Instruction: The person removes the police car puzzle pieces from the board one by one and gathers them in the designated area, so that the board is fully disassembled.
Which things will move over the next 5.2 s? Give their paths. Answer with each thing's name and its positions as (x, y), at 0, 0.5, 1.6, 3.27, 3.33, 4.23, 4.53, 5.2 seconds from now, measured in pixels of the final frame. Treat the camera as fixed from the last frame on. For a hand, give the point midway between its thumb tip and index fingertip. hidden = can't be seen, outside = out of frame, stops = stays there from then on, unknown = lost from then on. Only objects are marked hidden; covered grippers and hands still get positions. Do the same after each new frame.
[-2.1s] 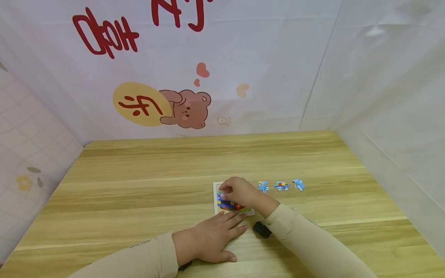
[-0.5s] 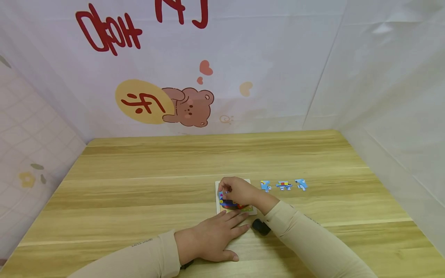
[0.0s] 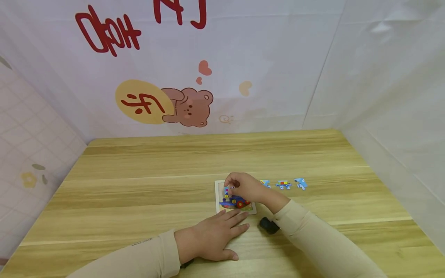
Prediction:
blue puzzle piece with purple and yellow detail: (228, 192) (243, 189) (264, 190) (268, 200) stops
right hand: (226, 192) (242, 188) (263, 190) (267, 200) (267, 201) (268, 201) (267, 201) (264, 196)

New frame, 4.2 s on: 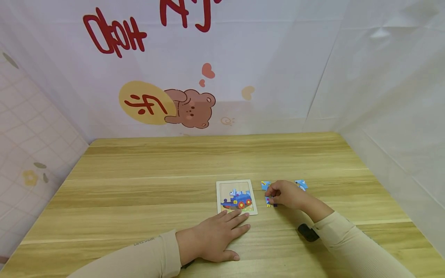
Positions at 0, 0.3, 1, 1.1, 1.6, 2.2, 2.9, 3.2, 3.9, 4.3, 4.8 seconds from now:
blue puzzle piece with white cartoon face: (234, 197) (234, 197) (234, 197) (234, 197) (234, 197) (234, 197) (234, 197) (234, 196) (235, 196) (236, 193) (243, 188)
right hand: (269, 201) (269, 202) (265, 197) (262, 192) (244, 188) (234, 193) (233, 195) (233, 194) (235, 193) (236, 190) (243, 184)

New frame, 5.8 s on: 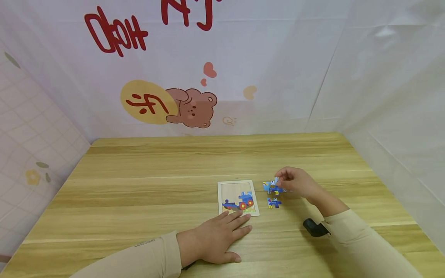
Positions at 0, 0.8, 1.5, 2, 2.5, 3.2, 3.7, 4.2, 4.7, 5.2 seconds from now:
blue puzzle piece with white cartoon face: (276, 186) (289, 198) (292, 201) stops
right hand: (277, 182) (288, 195) (291, 199) (293, 200) (293, 200) (293, 200) (292, 200) (291, 192) (275, 184) (260, 187)

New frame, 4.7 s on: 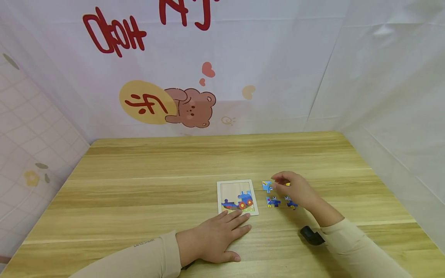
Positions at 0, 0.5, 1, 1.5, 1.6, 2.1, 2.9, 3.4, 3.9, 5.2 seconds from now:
blue puzzle piece with red corner: (245, 196) (245, 196) (245, 196) (245, 196) (244, 196) (244, 196) (243, 196) (244, 196) (248, 193) (287, 187)
right hand: (273, 183) (259, 186) (249, 191) (244, 196) (244, 197) (244, 199) (244, 196) (244, 195) (249, 189) (288, 184)

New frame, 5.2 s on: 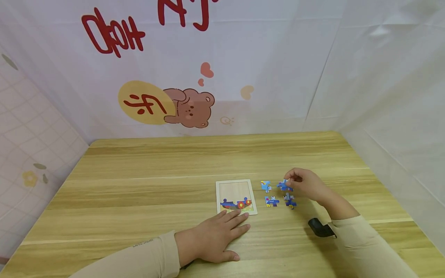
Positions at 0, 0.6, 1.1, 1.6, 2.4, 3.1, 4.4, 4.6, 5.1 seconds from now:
blue puzzle piece with red corner: (285, 186) (299, 193) (306, 198) stops
right hand: (286, 184) (299, 191) (306, 197) (308, 198) (308, 199) (308, 200) (291, 188) (281, 186) (260, 185)

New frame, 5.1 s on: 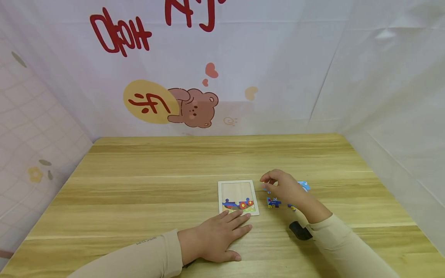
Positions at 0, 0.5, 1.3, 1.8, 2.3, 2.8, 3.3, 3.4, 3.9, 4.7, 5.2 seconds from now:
blue, red and yellow corner puzzle piece: (229, 205) (229, 205) (229, 205) (229, 205) (228, 206) (228, 206) (228, 205) (228, 205) (229, 205) (232, 200) (245, 197)
right hand: (262, 186) (243, 190) (230, 198) (228, 202) (228, 203) (228, 204) (228, 205) (227, 205) (228, 203) (231, 197) (244, 193)

